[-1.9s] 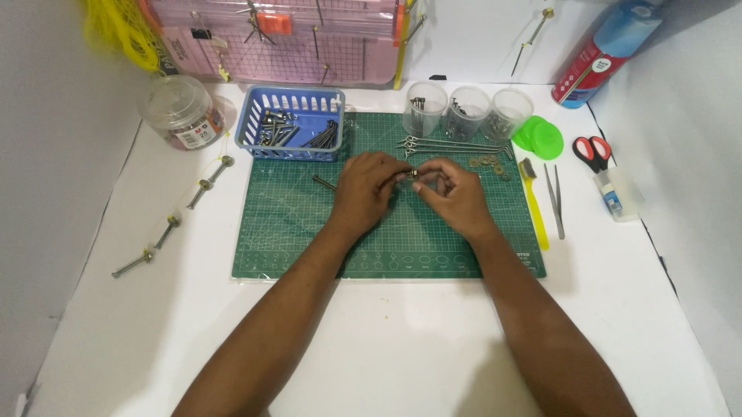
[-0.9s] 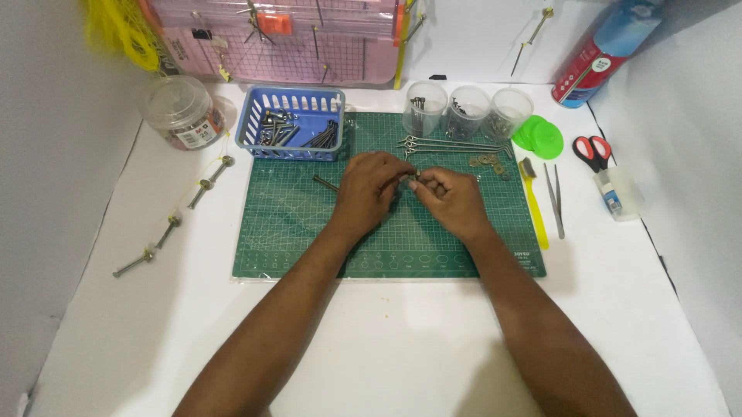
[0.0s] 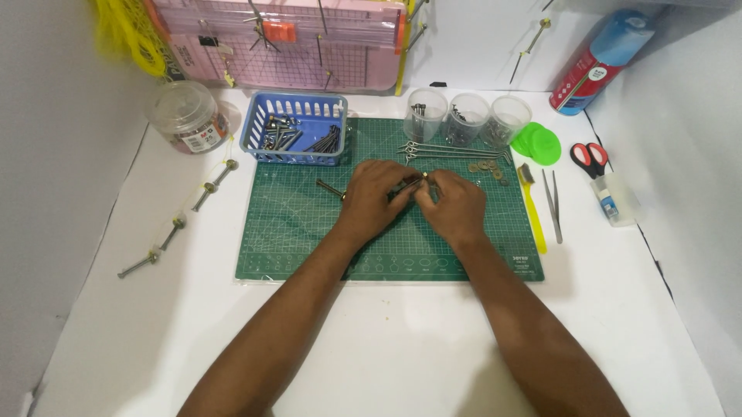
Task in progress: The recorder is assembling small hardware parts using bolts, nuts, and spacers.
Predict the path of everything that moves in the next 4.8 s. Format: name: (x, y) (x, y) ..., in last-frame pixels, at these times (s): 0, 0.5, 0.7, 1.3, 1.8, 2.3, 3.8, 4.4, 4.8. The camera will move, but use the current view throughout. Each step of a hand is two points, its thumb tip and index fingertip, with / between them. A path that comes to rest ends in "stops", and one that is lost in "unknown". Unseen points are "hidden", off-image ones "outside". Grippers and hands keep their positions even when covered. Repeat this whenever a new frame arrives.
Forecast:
string of dark bolts with washers: (406, 183) (400, 178) (399, 177) (399, 178) (385, 194) (398, 192) (405, 175) (415, 151) (418, 146)
left hand: (415, 191)/(417, 177) (404, 183)/(410, 168) (403, 181)/(408, 168) (401, 181)/(406, 170) (359, 175)/(371, 163) (388, 213)/(378, 177) (399, 194)/(391, 186) (400, 207)/(398, 165) (405, 200)/(398, 142)
right hand: (421, 186)/(429, 185) (418, 185)/(422, 179) (422, 181)/(422, 176) (428, 172)/(427, 175) (450, 165)/(449, 170) (462, 163)/(465, 168) (465, 111)/(476, 114) (441, 61)/(453, 66) (447, 61)/(456, 66)

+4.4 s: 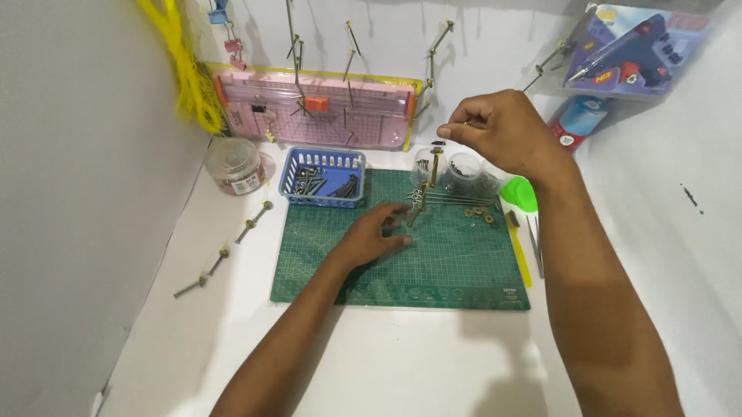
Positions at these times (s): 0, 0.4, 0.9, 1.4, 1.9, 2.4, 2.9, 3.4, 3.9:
string of dark bolts with washers: (423, 197) (425, 194) (454, 182) (459, 183) (459, 182) (457, 180) (448, 178) (434, 179) (421, 176)
left hand: (408, 243)/(408, 208) (414, 237)/(408, 190) (443, 226)/(441, 189) (449, 207)/(449, 190) (446, 208)/(443, 191) (437, 171)/(443, 150) (441, 183)/(453, 190) (431, 193)/(440, 190) (421, 193)/(422, 192)
right hand: (443, 135)/(452, 137) (447, 134)/(454, 137) (473, 127)/(479, 128) (483, 124)/(489, 124) (487, 118)/(495, 120) (474, 123)/(483, 125) (464, 133)/(469, 134) (451, 134)/(454, 135) (443, 136)/(448, 138)

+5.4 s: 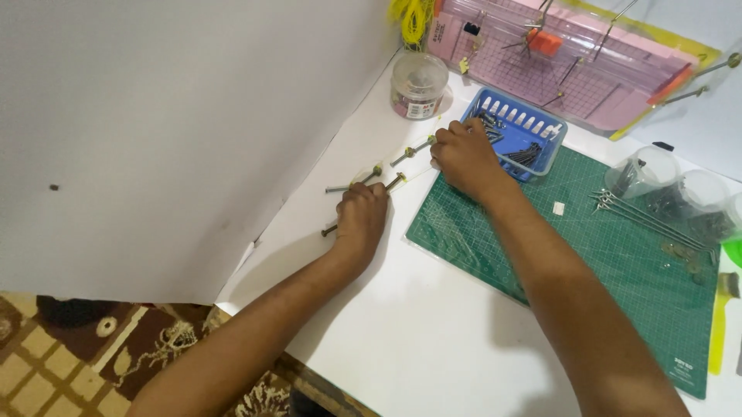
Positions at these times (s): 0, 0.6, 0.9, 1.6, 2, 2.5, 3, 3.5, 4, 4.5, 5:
string of dark bolts with washers: (386, 189) (392, 187) (391, 190) (376, 200) (372, 194) (375, 194) (384, 185) (389, 187) (379, 190) (381, 183) (381, 183)
left hand: (363, 203)/(363, 197) (367, 208)/(365, 197) (372, 213)/(365, 198) (369, 224)/(357, 206) (361, 216)/(354, 200) (372, 223)/(350, 200) (380, 213)/(369, 193) (370, 205)/(375, 185) (378, 218)/(364, 185) (370, 204)/(366, 189) (374, 210)/(360, 188)
right hand: (433, 164)/(437, 160) (436, 163)/(440, 153) (436, 163)/(439, 153) (439, 154)/(445, 146) (441, 154)/(446, 146) (445, 151)/(449, 145) (443, 146)/(449, 138) (446, 148)/(450, 140) (447, 142)/(451, 136) (451, 134)/(453, 129) (456, 131)/(455, 129)

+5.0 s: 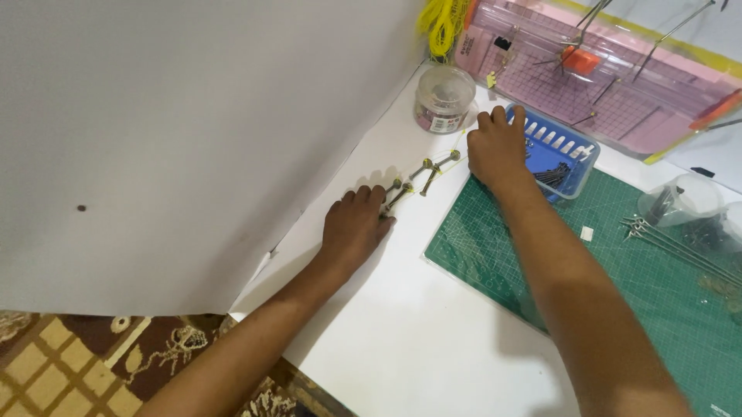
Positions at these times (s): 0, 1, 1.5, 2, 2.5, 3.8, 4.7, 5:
left hand: (392, 225)/(379, 202) (390, 205)/(392, 194) (389, 205)/(397, 187) (390, 205)/(396, 187) (390, 206)/(398, 188) (395, 221)/(387, 201) (394, 220)/(387, 193) (398, 193)/(389, 186)
right hand: (479, 147)/(478, 144) (479, 152)/(477, 141) (474, 151)/(471, 150) (470, 160)/(465, 153) (463, 168)/(460, 161) (472, 162)/(473, 152) (472, 161)/(473, 143) (481, 144)/(480, 143)

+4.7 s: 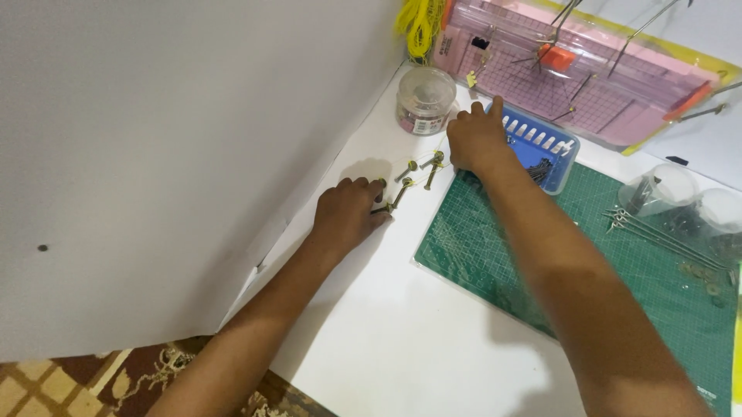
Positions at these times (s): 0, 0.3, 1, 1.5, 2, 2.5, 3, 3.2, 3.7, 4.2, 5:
left hand: (387, 221)/(378, 193) (389, 193)/(380, 187) (587, 236)/(613, 215) (584, 221)/(610, 196) (561, 216)/(582, 185) (562, 221)/(582, 186) (558, 216)/(576, 179) (520, 186)/(531, 153) (478, 170)/(495, 144) (472, 176)/(493, 147) (469, 176)/(491, 147)
right hand: (462, 157)/(462, 140) (469, 141)/(469, 139) (655, 282)/(660, 272) (666, 315)/(669, 304) (670, 318)/(673, 307) (683, 322)/(686, 309) (690, 321)/(694, 309) (681, 318)/(684, 306) (654, 249)/(656, 236) (517, 159)/(511, 148) (523, 162)/(522, 156)

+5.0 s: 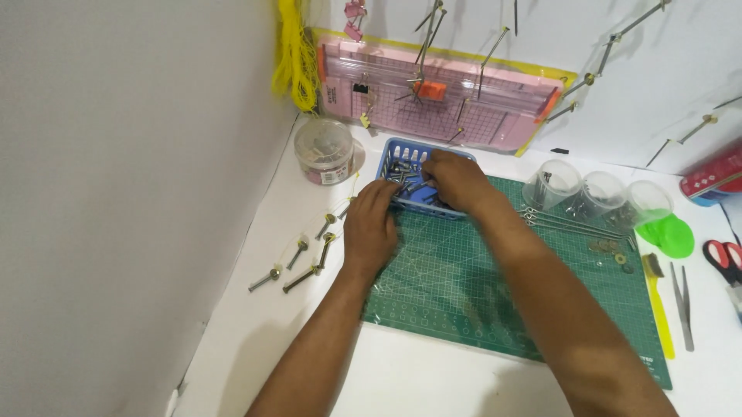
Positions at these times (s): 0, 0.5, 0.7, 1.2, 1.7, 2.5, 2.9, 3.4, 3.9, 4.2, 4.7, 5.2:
long silver bolt: (420, 184) (448, 167) (492, 178) (541, 246) (538, 252) (602, 261) (586, 254) (535, 241) (538, 254) (521, 248) (509, 258) (511, 244)
yellow toothbrush: (660, 307) (660, 307) (660, 307) (660, 307) (660, 307) (682, 283) (725, 295) (686, 274) (657, 254) (573, 254) (530, 252) (558, 242)
left hand: (385, 214)/(395, 183) (388, 214)/(402, 185) (410, 223)/(427, 201) (533, 263)/(535, 238) (527, 263)/(529, 251) (587, 267)/(587, 255) (573, 263)/(570, 253) (523, 245)/(523, 238) (525, 258)/(529, 249) (515, 253)/(511, 245) (507, 267)/(505, 253) (499, 252)/(496, 242)
right hand: (433, 183)/(431, 178) (462, 158)/(457, 150) (509, 170)/(503, 155) (562, 245)/(560, 234) (616, 263)/(620, 250) (678, 291)/(686, 278) (728, 278)/(731, 263) (689, 260)/(688, 239) (652, 253)/(645, 240) (548, 253)/(544, 241) (526, 256)/(529, 241) (562, 249)/(562, 235)

